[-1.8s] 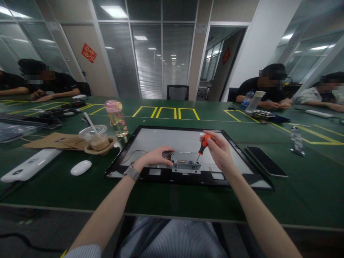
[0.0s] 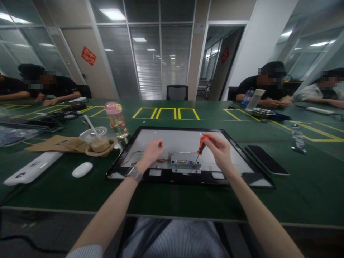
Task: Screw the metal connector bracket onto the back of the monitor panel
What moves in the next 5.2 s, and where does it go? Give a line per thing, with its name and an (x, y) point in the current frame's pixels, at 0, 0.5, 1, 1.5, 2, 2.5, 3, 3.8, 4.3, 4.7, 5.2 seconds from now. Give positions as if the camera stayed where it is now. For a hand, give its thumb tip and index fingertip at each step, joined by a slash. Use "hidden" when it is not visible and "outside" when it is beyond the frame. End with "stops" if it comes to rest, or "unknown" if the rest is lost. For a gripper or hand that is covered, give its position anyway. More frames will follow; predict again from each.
left hand: (161, 147)/(162, 149) (163, 147)/(167, 147) (162, 147)/(164, 142) (162, 148)/(163, 144) (166, 151)/(164, 144) (166, 151)/(165, 142) (166, 151)/(165, 145) stops

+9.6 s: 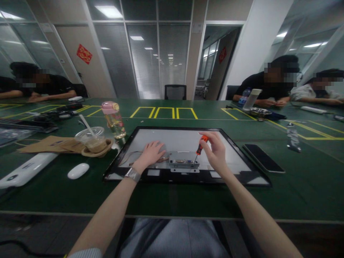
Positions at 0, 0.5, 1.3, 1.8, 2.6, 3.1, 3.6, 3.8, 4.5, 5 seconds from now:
left hand: (164, 151)/(163, 144) (164, 151)/(163, 144) (164, 151)/(163, 144) (164, 151)/(163, 144) (164, 151)/(163, 144) (164, 151)/(163, 144) (164, 151)/(163, 144) (164, 151)/(163, 144) (163, 152)/(164, 152) (162, 152)/(164, 152)

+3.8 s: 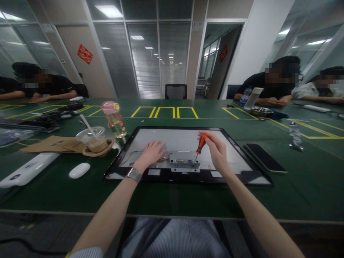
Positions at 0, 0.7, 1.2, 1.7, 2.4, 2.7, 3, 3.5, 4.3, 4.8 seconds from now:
left hand: (165, 151)/(164, 144) (163, 152)/(165, 152) (163, 152)/(165, 152) (161, 151)/(164, 151) (162, 149)/(164, 148) stops

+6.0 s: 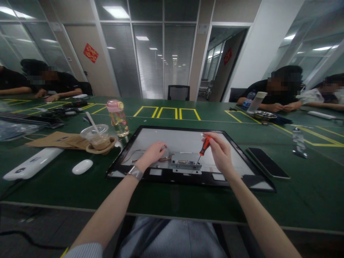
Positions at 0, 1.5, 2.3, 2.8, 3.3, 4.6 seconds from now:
orange and black screwdriver: (204, 149) (204, 149) (203, 149) (203, 149) (203, 150) (194, 144)
right hand: (209, 140)/(204, 136) (212, 137)/(206, 137) (211, 138)/(205, 136) (211, 138)/(205, 135) (207, 141)/(203, 137) (192, 142)/(191, 130)

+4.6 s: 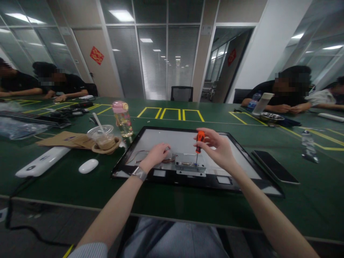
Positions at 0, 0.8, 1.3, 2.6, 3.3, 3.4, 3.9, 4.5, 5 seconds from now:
orange and black screwdriver: (199, 146) (190, 152) (191, 152) (191, 151) (192, 151) (192, 151) (191, 153) (192, 151) (190, 154)
right hand: (196, 144)/(195, 132) (189, 149)/(193, 138) (191, 148)/(195, 137) (196, 147)/(190, 139) (194, 148)/(190, 138) (195, 148)/(190, 138) (191, 151)/(190, 141) (195, 149)/(191, 139) (190, 151)/(189, 142)

